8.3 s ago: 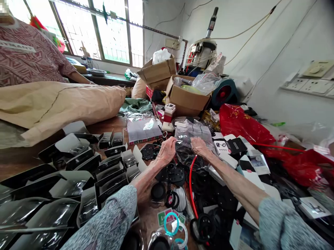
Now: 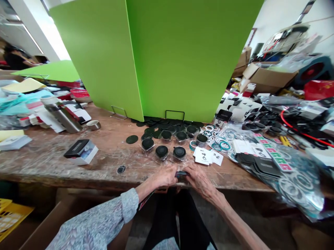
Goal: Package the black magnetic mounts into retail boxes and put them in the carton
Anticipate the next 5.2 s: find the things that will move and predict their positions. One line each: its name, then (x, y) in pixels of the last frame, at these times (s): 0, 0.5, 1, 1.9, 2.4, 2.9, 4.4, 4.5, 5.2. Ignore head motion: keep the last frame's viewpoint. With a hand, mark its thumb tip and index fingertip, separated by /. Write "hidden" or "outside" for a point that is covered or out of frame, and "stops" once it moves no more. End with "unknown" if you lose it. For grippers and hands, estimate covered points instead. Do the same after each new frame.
stack of green and pink wipe packets: (181, 174) (181, 178) (171, 188) (179, 186) (189, 194) (179, 175) hidden (166, 179) (178, 176)
left hand: (175, 180)/(178, 174) (186, 182)/(189, 179) (181, 167)/(182, 176) (186, 173)/(189, 179) unknown
right hand: (190, 176)/(180, 171) (195, 178)/(187, 179) (211, 150)/(210, 145) (191, 178)/(190, 168) (202, 193)/(199, 193) (216, 138)/(213, 139) (218, 157)/(218, 164) (222, 142)/(220, 146) (186, 169)/(185, 173)

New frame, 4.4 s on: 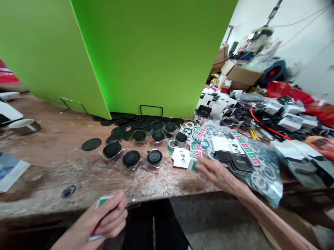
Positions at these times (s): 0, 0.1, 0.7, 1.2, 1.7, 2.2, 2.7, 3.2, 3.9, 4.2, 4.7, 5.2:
stack of green and pink wipe packets: hidden (128, 211) (147, 199) (137, 196) (135, 193) (119, 198) (103, 194) (89, 185) (117, 157) (127, 158) (138, 149) (139, 151)
green and pink wipe packet: hidden hidden hidden hidden hidden hidden (112, 169) (108, 154) stops
green and pink wipe packet: hidden hidden hidden hidden hidden hidden hidden hidden hidden (135, 147) (148, 135) (151, 135)
right hand: (197, 167)/(197, 174) (201, 147)/(199, 151) (158, 187)/(158, 191) (155, 172)/(156, 179) (156, 158)/(157, 163) (134, 159)/(135, 163) (113, 163)/(117, 170) (100, 169)/(104, 170) (130, 138)/(133, 144) (139, 141)/(144, 147) (147, 138)/(150, 142) (161, 133)/(163, 140)

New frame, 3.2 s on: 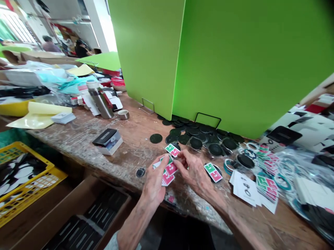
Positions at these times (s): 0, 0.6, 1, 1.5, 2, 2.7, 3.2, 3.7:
stack of green and pink wipe packets: (167, 172) (185, 155) (194, 160) (205, 154) (205, 157) (191, 177) (178, 192) (198, 198)
green and pink wipe packet: hidden hidden (202, 152) (218, 143) (216, 144) (214, 145) (219, 146) (219, 146)
green and pink wipe packet: hidden hidden hidden hidden (218, 145) (233, 141) stops
left hand: (171, 155)/(169, 155) (188, 150)/(185, 143) (201, 150)/(193, 143) (212, 144)/(205, 144) (211, 150)/(208, 142) (198, 160)/(194, 158) (178, 171)/(173, 169) (189, 172)/(187, 173)
right hand: (175, 162)/(176, 163) (198, 140)/(199, 147) (208, 147)/(210, 155) (216, 146)/(218, 152) (229, 145)/(229, 153) (215, 147)/(218, 147) (241, 142)/(240, 145) (213, 198)/(210, 191)

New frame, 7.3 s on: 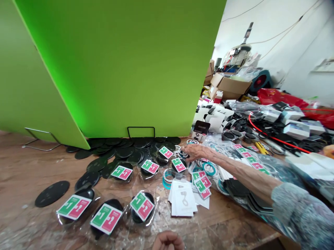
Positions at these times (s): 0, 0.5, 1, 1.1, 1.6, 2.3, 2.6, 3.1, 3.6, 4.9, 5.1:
bunch of teal and white rings: (182, 151) (188, 144) (203, 170) (181, 248) outside hidden outside hidden outside outside outside
teal metal ring: hidden hidden hidden hidden hidden outside (140, 217) stops
white adhesive ring: hidden hidden hidden hidden hidden hidden hidden outside (100, 230) (105, 224) (105, 224)
white adhesive ring: hidden hidden hidden hidden hidden hidden hidden hidden hidden outside (110, 191)
right hand: (186, 160)/(183, 154) (190, 143)/(187, 142) (202, 165)/(198, 166) (189, 206)/(182, 205) outside outside (148, 205)/(150, 208) outside outside outside (104, 190)/(108, 195)

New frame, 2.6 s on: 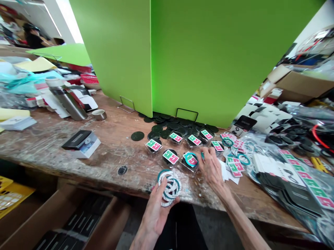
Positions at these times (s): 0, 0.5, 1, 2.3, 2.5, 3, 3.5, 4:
bunch of teal and white rings: (169, 187) (160, 184) (150, 178) (148, 171) (149, 169) (161, 164) (173, 159) (187, 157)
white adhesive ring: hidden (169, 178) (169, 156) stops
white adhesive ring: hidden hidden hidden (156, 160) (171, 141) (176, 136) stops
teal metal ring: hidden hidden hidden hidden hidden (165, 154) (195, 138) (196, 137)
left hand: (169, 178)/(170, 177) (161, 176)/(162, 173) (149, 172)/(151, 169) (148, 162)/(152, 161) (151, 161)/(153, 161) (162, 153)/(165, 153) (173, 151)/(174, 152) (189, 149)/(190, 149)
right hand: (199, 153)/(199, 156) (173, 169)/(175, 175) (166, 161)/(167, 164) (157, 152)/(157, 157) (173, 137)/(173, 141) (168, 151)/(170, 155) (198, 133)/(200, 138) (192, 141)/(193, 147)

